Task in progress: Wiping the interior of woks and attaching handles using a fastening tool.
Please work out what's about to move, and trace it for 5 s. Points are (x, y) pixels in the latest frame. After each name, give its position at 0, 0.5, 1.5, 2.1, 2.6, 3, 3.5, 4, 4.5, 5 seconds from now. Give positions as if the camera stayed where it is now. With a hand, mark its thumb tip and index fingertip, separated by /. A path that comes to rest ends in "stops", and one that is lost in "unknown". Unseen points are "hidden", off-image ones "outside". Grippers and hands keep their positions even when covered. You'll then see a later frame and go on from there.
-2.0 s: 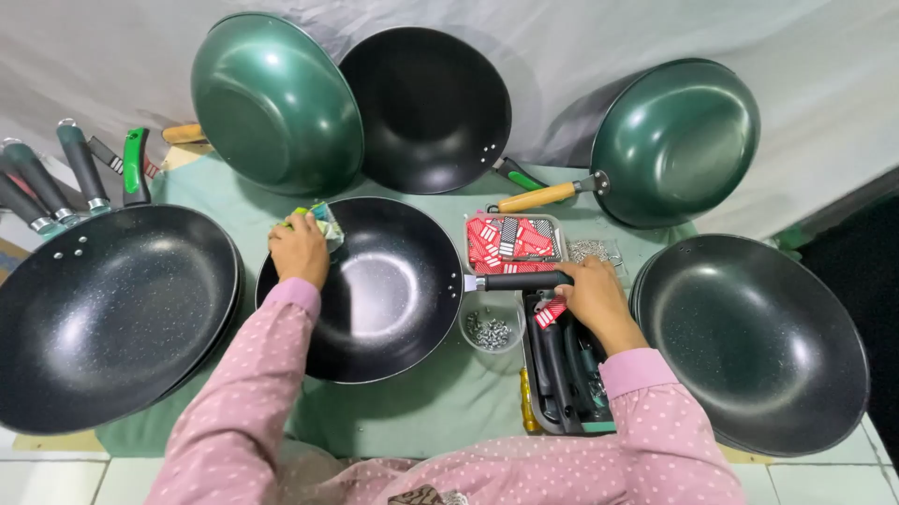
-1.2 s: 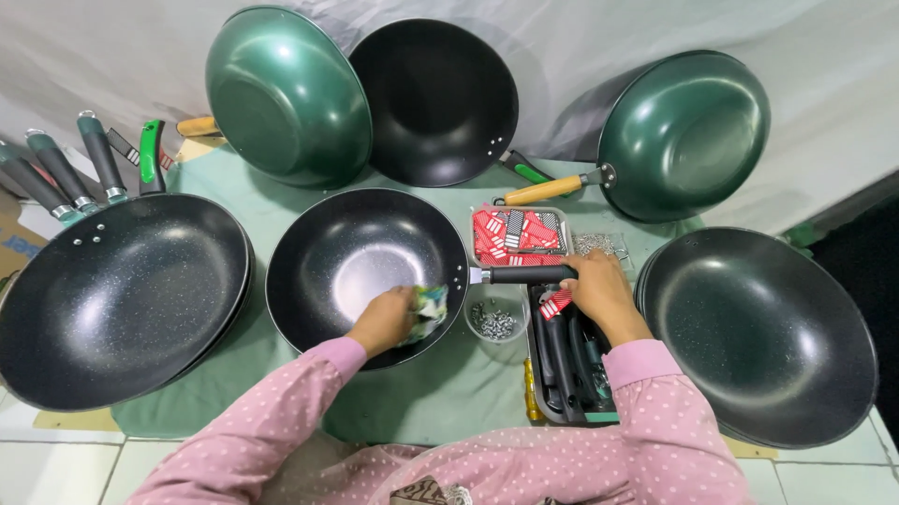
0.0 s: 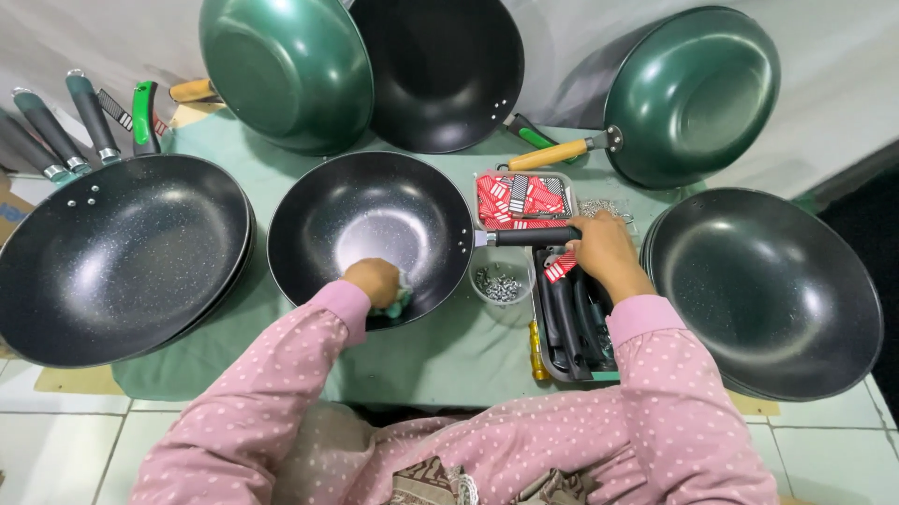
green and white patterned cloth: (398, 297) (440, 254) (426, 234) (365, 256) (423, 306) (433, 270) (352, 221) (393, 293) (415, 238) (336, 238)
black speckled wok with black handle and red tag: (371, 240) (373, 239) (372, 244) (369, 240) (373, 257) stops
left hand: (390, 295)/(385, 295) (425, 271)/(440, 257) (414, 258)/(430, 238) (368, 258)/(363, 266) (399, 315)/(401, 307) (418, 284)/(429, 272) (350, 231)/(349, 230) (389, 292)/(384, 293) (409, 251)/(414, 244) (349, 247)/(346, 257)

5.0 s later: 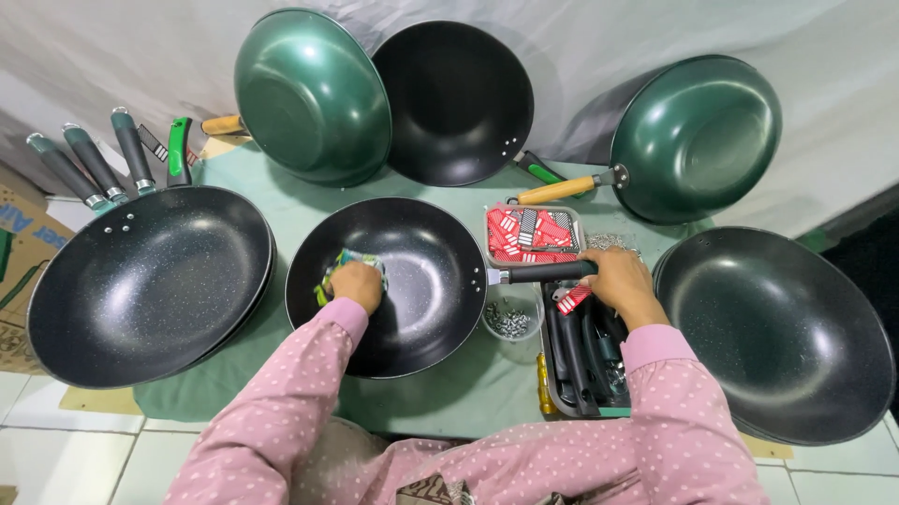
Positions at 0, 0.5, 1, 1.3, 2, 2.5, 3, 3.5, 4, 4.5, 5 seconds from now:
green and white patterned cloth: (353, 264) (447, 298) (382, 246) (356, 262) (433, 286) (381, 271) (411, 305) (436, 322) (385, 318) (435, 321) (439, 258)
left hand: (365, 273)/(361, 283) (436, 313)/(434, 307) (382, 258)/(378, 252) (362, 271)/(359, 278) (421, 294)/(424, 281) (371, 278)/(374, 272) (399, 312)/(401, 303) (421, 341)/(426, 326) (375, 335)/(374, 321) (423, 340)/(427, 324) (436, 281)/(434, 259)
right hand: (587, 280)/(582, 260) (586, 283)/(582, 263) (586, 284)/(582, 264) (585, 283)/(581, 264) (586, 285)/(582, 265) (585, 284)/(583, 262) (589, 282)/(586, 260) (591, 286)/(590, 264) (592, 298)/(593, 270) (588, 306)/(607, 279) (602, 301)/(614, 286)

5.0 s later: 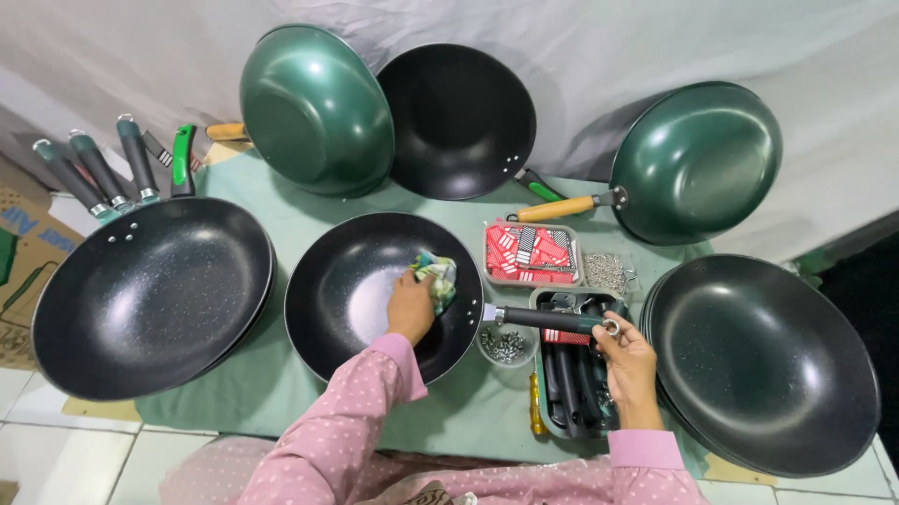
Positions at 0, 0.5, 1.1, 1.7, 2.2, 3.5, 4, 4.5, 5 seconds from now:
green and white patterned cloth: (437, 278) (375, 288) (459, 328) (451, 236) (362, 225) (329, 254) (316, 276) (350, 337) (447, 319)
left hand: (433, 301)/(431, 278) (372, 306)/(369, 290) (448, 347)/(455, 330) (453, 256)/(462, 238) (353, 222)/(357, 217) (327, 273)/(318, 241) (321, 295)/(301, 267) (363, 351)/(332, 340) (442, 341)/(449, 317)
right hand: (596, 329)/(609, 314) (595, 328)/(605, 314) (596, 327)/(602, 316) (597, 328)/(601, 315) (598, 326)/(601, 313) (590, 313)/(608, 299) stops

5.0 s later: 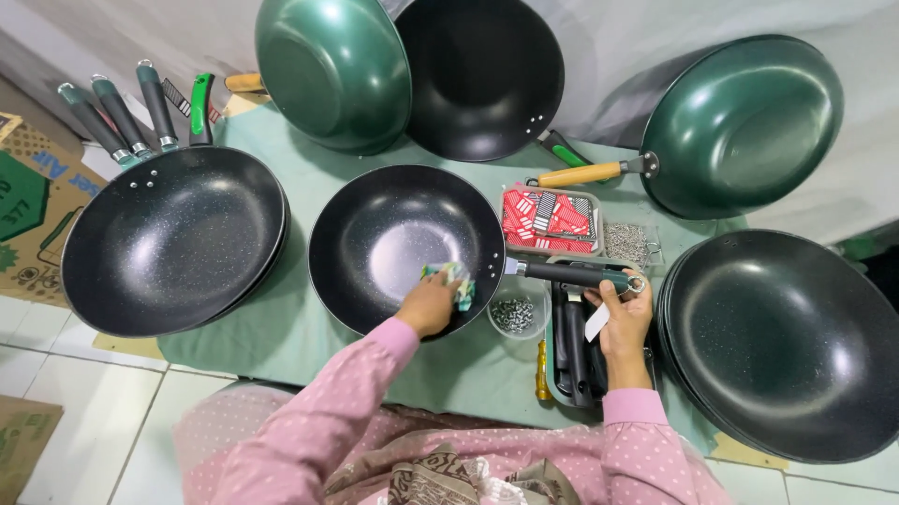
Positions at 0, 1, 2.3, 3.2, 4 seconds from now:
green and white patterned cloth: (455, 282) (436, 303) (364, 178) (329, 267) (462, 264)
left hand: (449, 304)/(458, 280) (433, 317)/(431, 298) (352, 187)/(348, 175) (345, 296)/(313, 281) (450, 292)/(468, 264)

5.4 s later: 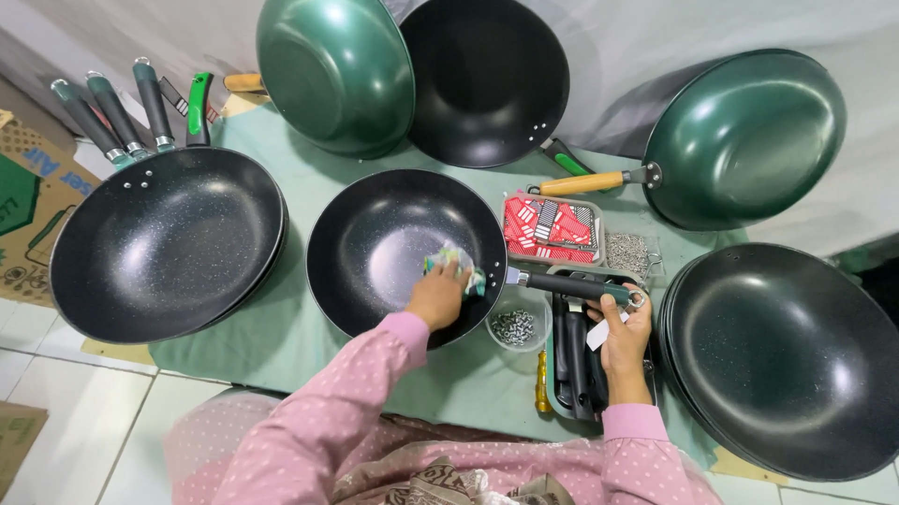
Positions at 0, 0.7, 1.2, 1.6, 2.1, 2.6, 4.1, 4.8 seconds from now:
green and white patterned cloth: (459, 268) (388, 278) (493, 286) (495, 212) (381, 175) (332, 223) (404, 236) (503, 281)
left hand: (454, 294)/(467, 271) (385, 290)/(386, 276) (480, 310)/(491, 281) (488, 224)/(504, 211) (367, 186)/(368, 172) (323, 238)/(318, 222) (406, 253)/(411, 235) (494, 302)/(501, 276)

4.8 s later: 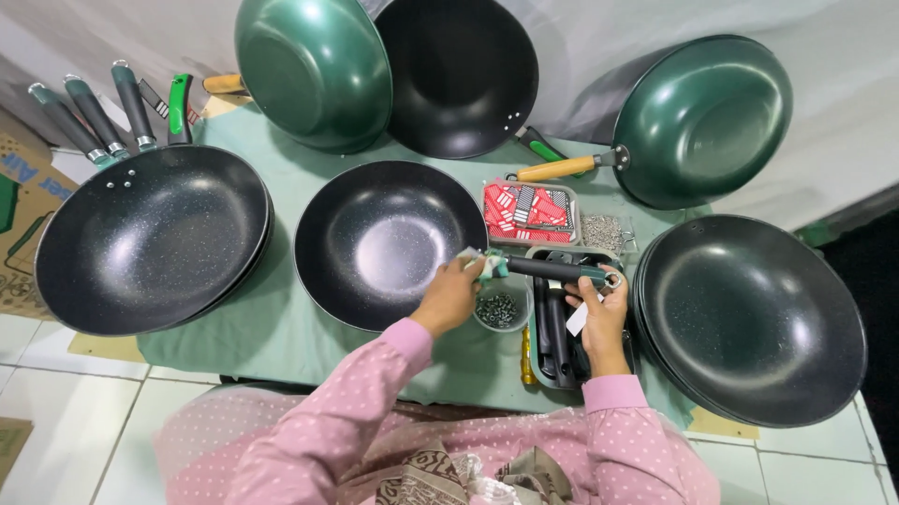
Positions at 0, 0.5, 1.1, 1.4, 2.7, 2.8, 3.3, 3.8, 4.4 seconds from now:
green and white patterned cloth: (485, 265) (486, 256) (544, 264) (611, 265) (585, 272) (555, 268) (471, 290) (487, 245) (406, 162)
left hand: (476, 285)/(482, 260) (481, 285)/(495, 268) (541, 283)/(548, 258) (615, 288)/(629, 277) (575, 285)/(590, 271) (544, 279)/(561, 264) (455, 305)/(465, 285) (480, 260)/(484, 240) (400, 178)/(397, 153)
right hand: (585, 277)/(605, 266) (588, 280)/(607, 267) (650, 290)/(602, 262) (655, 290)/(606, 265) (646, 287)/(597, 263) (644, 288)/(597, 263) (618, 284)/(596, 265) (603, 285)/(597, 266) (586, 287)/(593, 271)

